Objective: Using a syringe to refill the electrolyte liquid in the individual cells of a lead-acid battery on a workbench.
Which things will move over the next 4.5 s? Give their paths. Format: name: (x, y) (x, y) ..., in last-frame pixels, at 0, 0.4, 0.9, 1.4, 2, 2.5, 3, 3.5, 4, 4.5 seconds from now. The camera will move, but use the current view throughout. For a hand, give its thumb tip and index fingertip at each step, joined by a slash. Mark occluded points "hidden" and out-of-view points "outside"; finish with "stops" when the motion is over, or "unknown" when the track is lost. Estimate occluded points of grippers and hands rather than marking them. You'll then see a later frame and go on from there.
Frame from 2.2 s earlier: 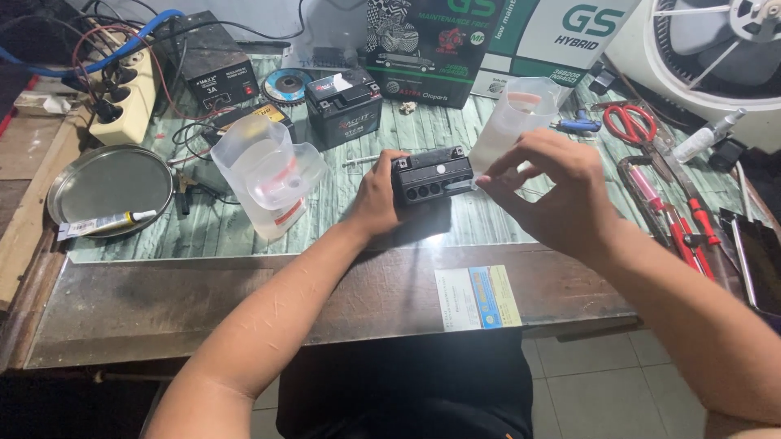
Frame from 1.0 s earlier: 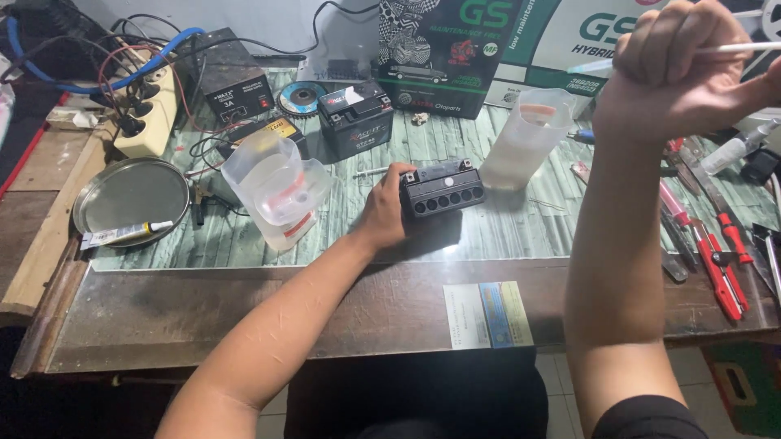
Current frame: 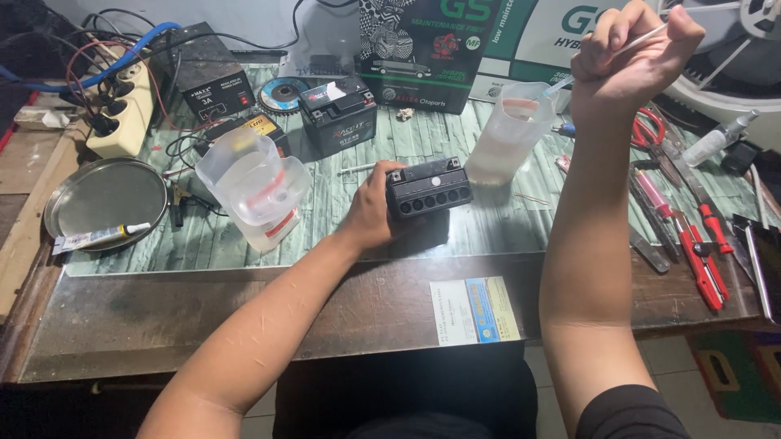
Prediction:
slim syringe with white plunger: (607, 59) (599, 63) (598, 59) (603, 66) (624, 53) (532, 162) (521, 177) (518, 178) (485, 188) (452, 177)
right hand: (673, 13)/(616, 46) (649, 17)/(615, 44) (624, 23)/(626, 18) (626, 31)/(655, 4) outside (551, 147)/(565, 140) (522, 181)/(535, 162) (517, 178)/(528, 160) (498, 185)/(516, 172) (457, 175)/(451, 171)

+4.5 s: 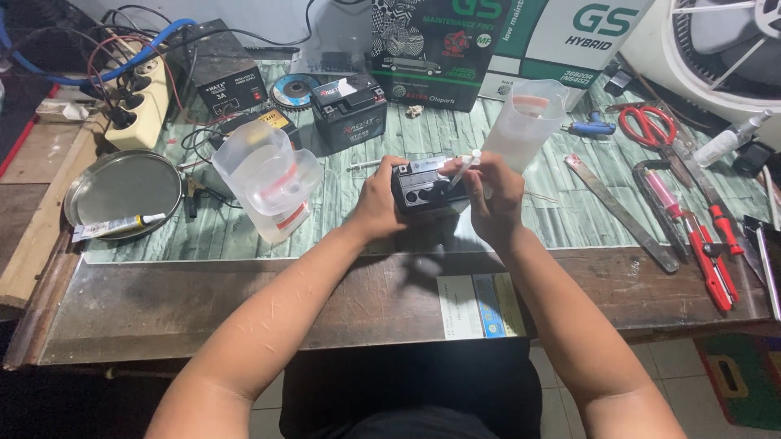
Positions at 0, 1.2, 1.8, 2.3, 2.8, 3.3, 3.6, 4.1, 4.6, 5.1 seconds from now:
slim syringe with white plunger: (461, 171) (482, 135) (481, 140) (485, 146) (488, 147) stops
left hand: (431, 219)/(409, 170) (479, 142)/(479, 119) (473, 138)/(473, 124) (472, 137)/(473, 130) (474, 133)/(473, 130) (477, 127)/(475, 127) (478, 122)/(480, 123) (482, 115)/(483, 117) (484, 114)/(486, 114) (485, 112)/(488, 109)
right hand: (466, 168)/(460, 164) (479, 145)/(465, 144) (474, 149)/(460, 157) (473, 150)/(463, 157) (474, 150)/(465, 161) (477, 154)/(469, 164) stops

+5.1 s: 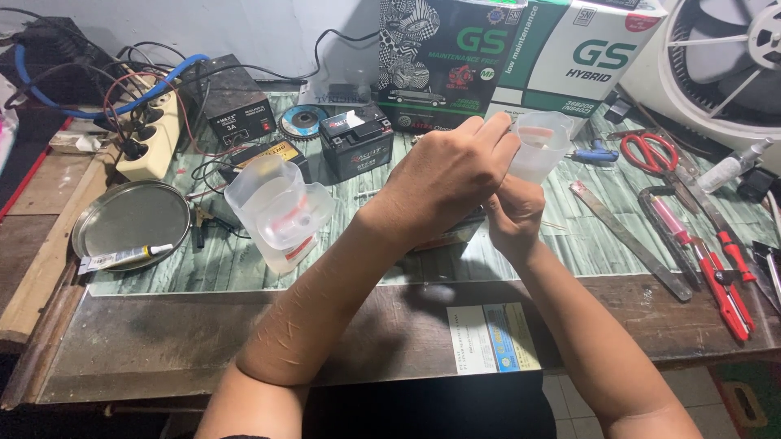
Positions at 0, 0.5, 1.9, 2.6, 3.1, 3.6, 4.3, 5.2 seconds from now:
slim syringe with white plunger: (498, 178) (499, 180) (505, 182) (646, 57) (650, 62) (632, 75) (622, 75) (517, 175)
left hand: (491, 146)/(494, 144) (496, 144)/(500, 139) (497, 155)/(510, 161) (423, 59)/outside (443, 72)/(403, 10) (431, 71)/(390, 12) (391, 63)/outside (460, 113)/(458, 110)
right hand: (479, 187)/(470, 192) (477, 185)/(468, 193) (491, 198)/(489, 197) (730, 26)/(661, 50) (742, 24)/(644, 78) (686, 28)/(632, 54) (677, 40)/(656, 44) (534, 163)/(532, 146)

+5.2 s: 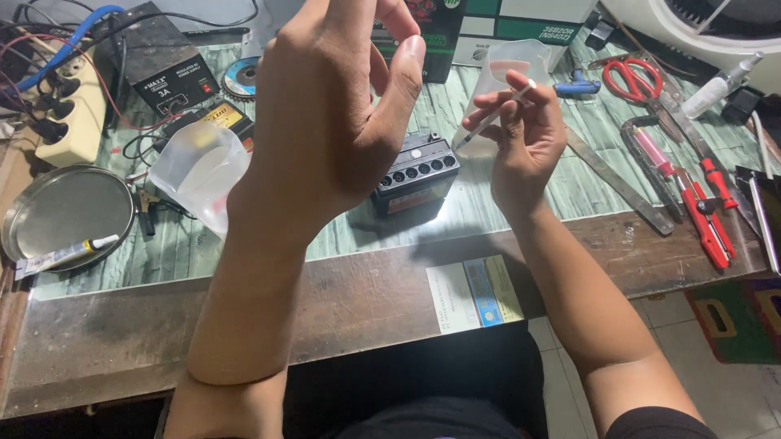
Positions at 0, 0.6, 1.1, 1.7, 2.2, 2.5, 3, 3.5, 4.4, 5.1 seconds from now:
slim syringe with white plunger: (492, 118) (460, 138) (474, 119) (471, 127) (476, 123) (476, 124) (474, 125) (474, 124) (475, 111) (540, 76)
left hand: (409, 43)/(407, 39) (455, 87)/(466, 37) (473, 107)/(477, 102) (463, 114)/(512, 69) (456, 110)/(500, 65) (449, 106)/(495, 63) (456, 100)/(492, 63) (455, 87)/(488, 57) (472, 70)/(490, 49) (519, 75)/(536, 6)
right hand: (510, 102)/(507, 82) (486, 124)/(462, 118) (471, 140)/(462, 126) (468, 129)/(462, 118) (467, 124)/(464, 119) (466, 127)/(465, 121) (463, 130)/(461, 122) (462, 130)/(460, 125) (459, 135)/(459, 132) (514, 108)/(507, 85)

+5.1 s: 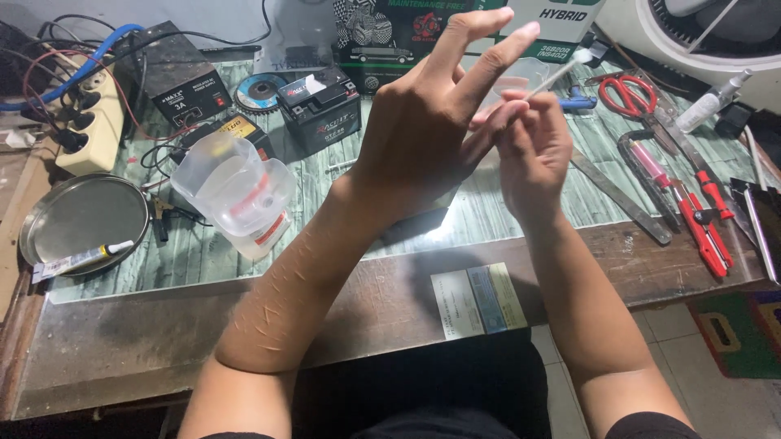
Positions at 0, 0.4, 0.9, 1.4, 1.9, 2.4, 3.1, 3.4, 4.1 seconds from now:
slim syringe with white plunger: (537, 93) (664, 36) (592, 23) (580, 45) (539, 128) (528, 136) (491, 138) (494, 124) (478, 136)
left hand: (518, 92)/(532, 31) (457, 101)/(435, 60) (442, 67)/(417, 32) (422, 44)/(397, 12) (437, 152)/(411, 116) (442, 166)/(422, 128) (474, 141)/(459, 106) (498, 120)/(500, 112) (468, 119)/(488, 98)
right hand: (513, 122)/(507, 101) outside/(651, 73) outside/(603, 32) (617, 7)/outside (558, 101)/(551, 88) (537, 111)/(527, 106) (491, 129)/(478, 122) (498, 124)/(479, 98) (470, 135)/(476, 132)

